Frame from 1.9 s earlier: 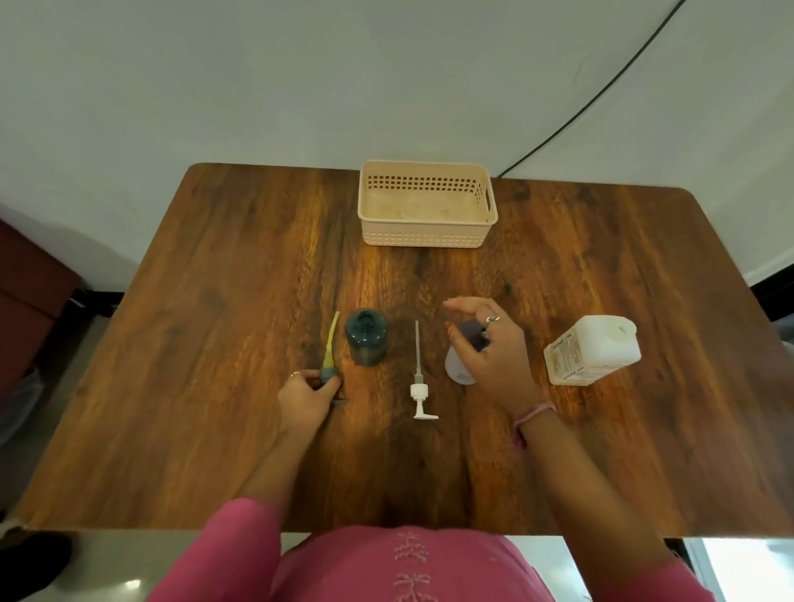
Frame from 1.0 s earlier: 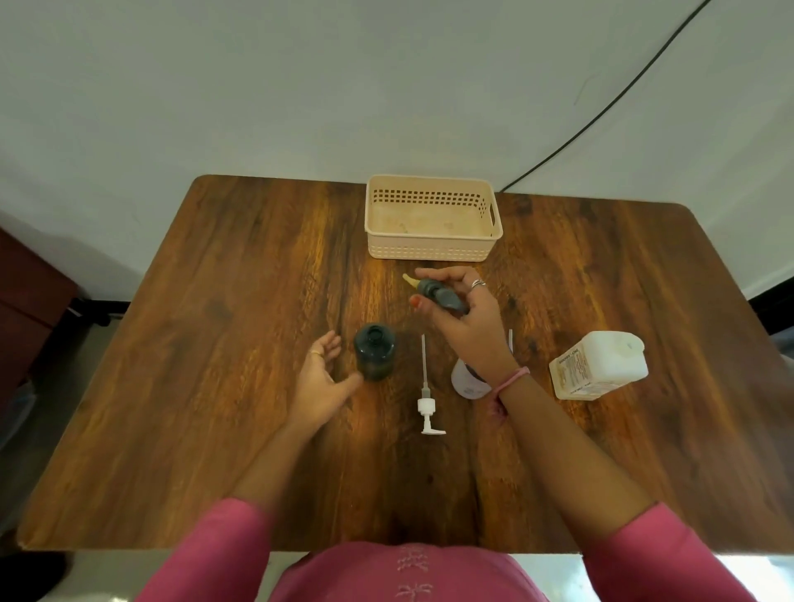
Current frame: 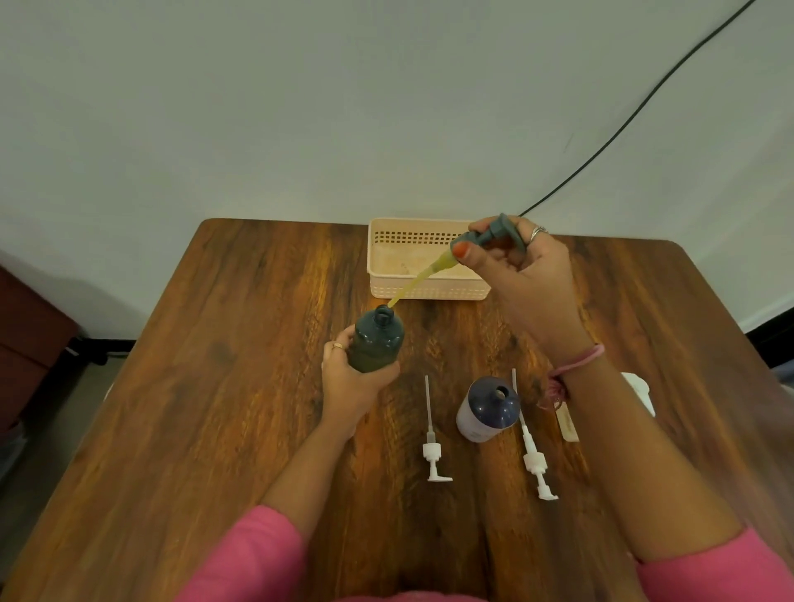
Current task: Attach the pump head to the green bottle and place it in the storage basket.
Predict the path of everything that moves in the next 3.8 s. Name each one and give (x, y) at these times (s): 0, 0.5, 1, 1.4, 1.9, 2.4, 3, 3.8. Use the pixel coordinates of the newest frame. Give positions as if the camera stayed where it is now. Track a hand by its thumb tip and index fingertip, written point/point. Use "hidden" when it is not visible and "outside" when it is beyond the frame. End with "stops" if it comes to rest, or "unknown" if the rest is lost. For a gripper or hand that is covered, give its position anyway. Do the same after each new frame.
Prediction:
green bottle: (376, 341) (376, 307) (397, 275) (409, 260) stops
green pump head: (464, 246) (467, 189) (437, 182) (427, 187) (428, 183) (429, 191) stops
left hand: (399, 364)/(365, 327) (402, 333)/(362, 294) (428, 306)/(375, 262) (444, 291)/(382, 243) (446, 287)/(385, 239) (439, 290)/(382, 241) (439, 285)/(380, 240) (442, 284)/(384, 240)
right hand: (463, 244)/(470, 228) (460, 186)/(472, 165) (428, 179)/(431, 157) (410, 189)/(414, 172) (418, 216)/(425, 175) (395, 208)/(414, 190) (387, 198)/(421, 185) (380, 200)/(412, 187)

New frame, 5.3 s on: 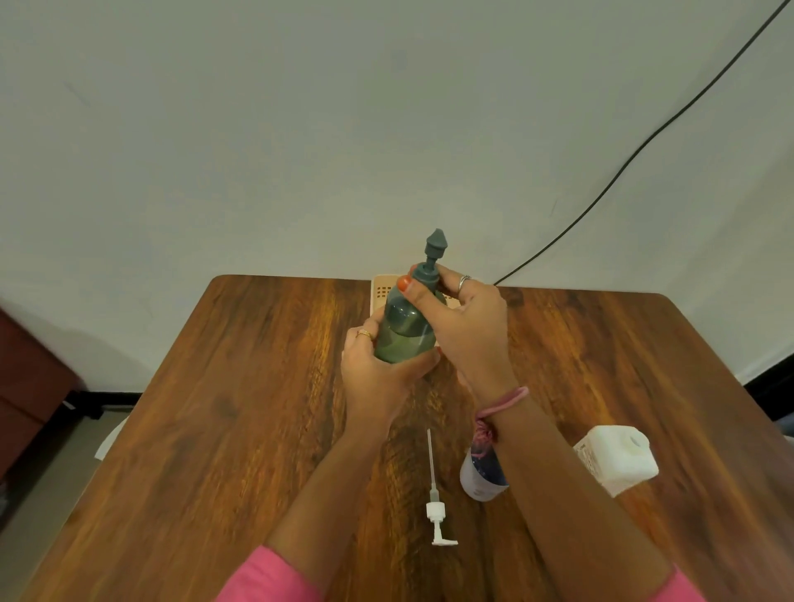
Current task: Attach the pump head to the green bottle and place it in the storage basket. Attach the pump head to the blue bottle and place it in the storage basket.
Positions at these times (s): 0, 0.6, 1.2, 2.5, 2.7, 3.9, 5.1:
green bottle: (404, 326) (408, 305) (403, 296) (403, 304) stops
green pump head: (427, 273) (420, 268) (409, 274) stops
blue bottle with pale label: (481, 474) (481, 474) (481, 474) (481, 474) (481, 474) (490, 458) (491, 386)
white pump head with short straight tube: (435, 508) (435, 508) (435, 508) (435, 508) (435, 508) (571, 353) (510, 349)
left hand: (442, 345)/(400, 309) (425, 339)/(399, 295) (342, 357)/(340, 344) (378, 398)/(380, 382) (396, 416)/(398, 397) (514, 492)/(480, 438) (531, 415)/(471, 357)
right hand: (403, 277)/(407, 269) (398, 313)/(419, 269) (393, 296)/(411, 273) (435, 418)/(428, 393) (458, 497)/(427, 478) (566, 360)/(558, 335) (506, 362)/(499, 332)

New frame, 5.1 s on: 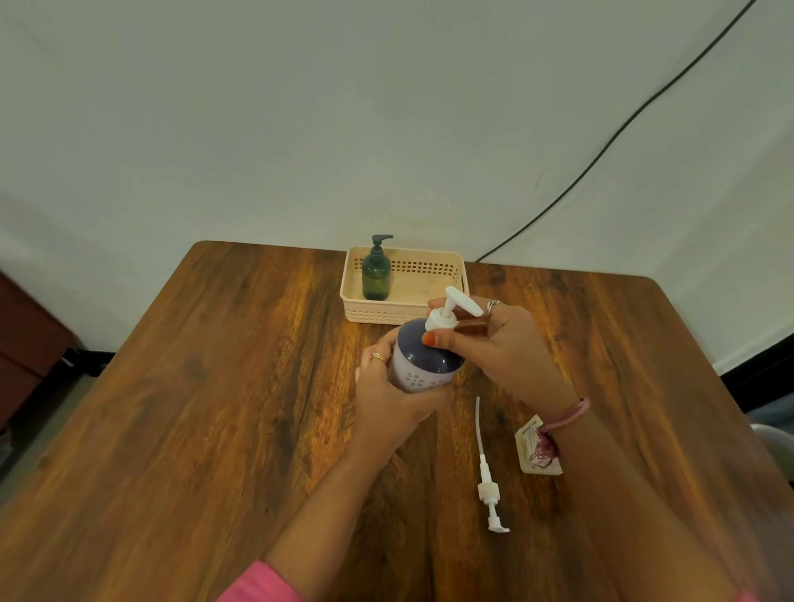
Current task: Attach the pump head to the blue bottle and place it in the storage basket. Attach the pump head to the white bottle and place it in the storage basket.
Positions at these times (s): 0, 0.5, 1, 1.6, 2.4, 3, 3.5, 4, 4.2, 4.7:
blue bottle with pale label: (424, 357) (429, 347) (431, 342) (440, 343) (435, 338) (441, 267) (427, 273) (428, 278) stops
white pump head with short straight tube: (440, 321) (449, 310) (455, 303) (457, 305) (452, 302) (459, 234) (432, 250) (433, 256) stops
left hand: (459, 388)/(413, 329) (462, 378)/(416, 317) (469, 372)/(422, 310) (476, 378)/(430, 315) (472, 363)/(426, 312) (405, 333)/(387, 309) (381, 343)/(378, 327) (386, 351)/(386, 335) (394, 356)/(394, 339) (431, 413)/(434, 395)
right hand: (430, 334)/(433, 304) (428, 322)/(443, 297) (420, 315)/(436, 282) (457, 310)/(438, 285) (436, 311)/(449, 289) (448, 236)/(457, 233) (425, 255)/(435, 253) (429, 266)/(443, 250) (444, 270)/(460, 255) (494, 420)/(476, 407)

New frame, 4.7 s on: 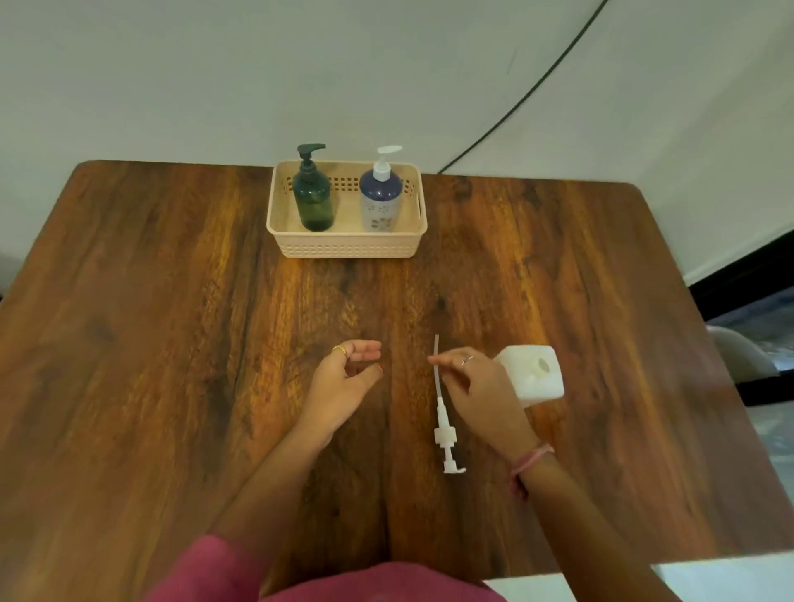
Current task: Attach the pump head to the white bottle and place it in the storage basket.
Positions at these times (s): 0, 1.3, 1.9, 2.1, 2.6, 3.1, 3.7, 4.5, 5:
white rectangular bottle: (528, 376) (528, 385) (443, 342) (442, 338) (452, 328) (442, 320) (432, 300) stops
white pump head with long curved tube: (444, 431) (596, 331) (599, 261) (568, 255) (494, 261) (473, 250) (454, 223) (446, 205) (448, 208)
left hand: (378, 366)/(381, 345) (538, 403)/(511, 340) (457, 355)/(427, 295) (454, 354)/(424, 289) (468, 340)/(433, 263) (465, 326)/(431, 255) (453, 305)/(415, 232) (451, 300)/(409, 231) (451, 302)/(408, 225)
right hand: (449, 369)/(429, 356) (600, 342)/(600, 307) (608, 275)/(601, 241) (575, 268)/(567, 235) (492, 272)/(485, 239) (455, 273)/(468, 231) (438, 252)/(451, 200) (447, 223)/(432, 185) (442, 241)/(442, 178)

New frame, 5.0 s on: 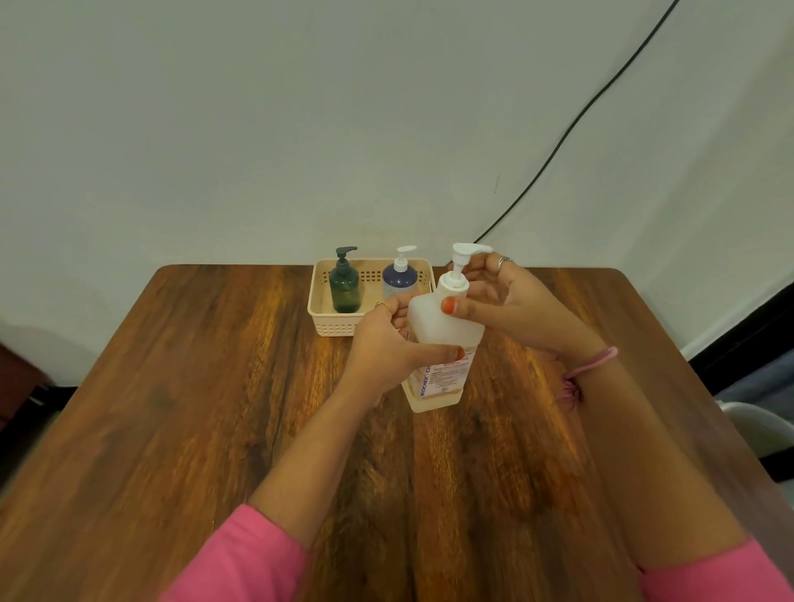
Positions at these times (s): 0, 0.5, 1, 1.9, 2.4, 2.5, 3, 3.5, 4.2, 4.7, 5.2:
white rectangular bottle: (442, 349) (441, 351) (438, 353) (436, 347) (440, 348) (441, 347) (445, 345) (442, 344) (445, 343) (444, 335) (466, 310)
white pump head with long curved tube: (453, 284) (454, 290) (450, 292) (449, 282) (453, 285) (456, 286) (461, 285) (456, 284) (461, 285) (459, 289) (472, 270)
left hand: (460, 352)/(426, 299) (460, 353)/(424, 298) (456, 359)/(424, 308) (456, 350)/(420, 297) (460, 350)/(424, 297) (462, 352)/(427, 300) (466, 349)/(431, 295) (462, 347)/(426, 293) (466, 346)/(432, 293) (467, 340)/(427, 289) (485, 313)/(442, 274)
right hand: (450, 304)/(448, 265) (450, 314)/(438, 274) (438, 315)/(432, 281) (439, 295)/(441, 254) (436, 299)/(438, 275) (426, 294)/(453, 279) (431, 296)/(457, 274) (450, 304)/(446, 265) (436, 297)/(455, 274) (445, 301)/(454, 279) (488, 304)/(486, 281)

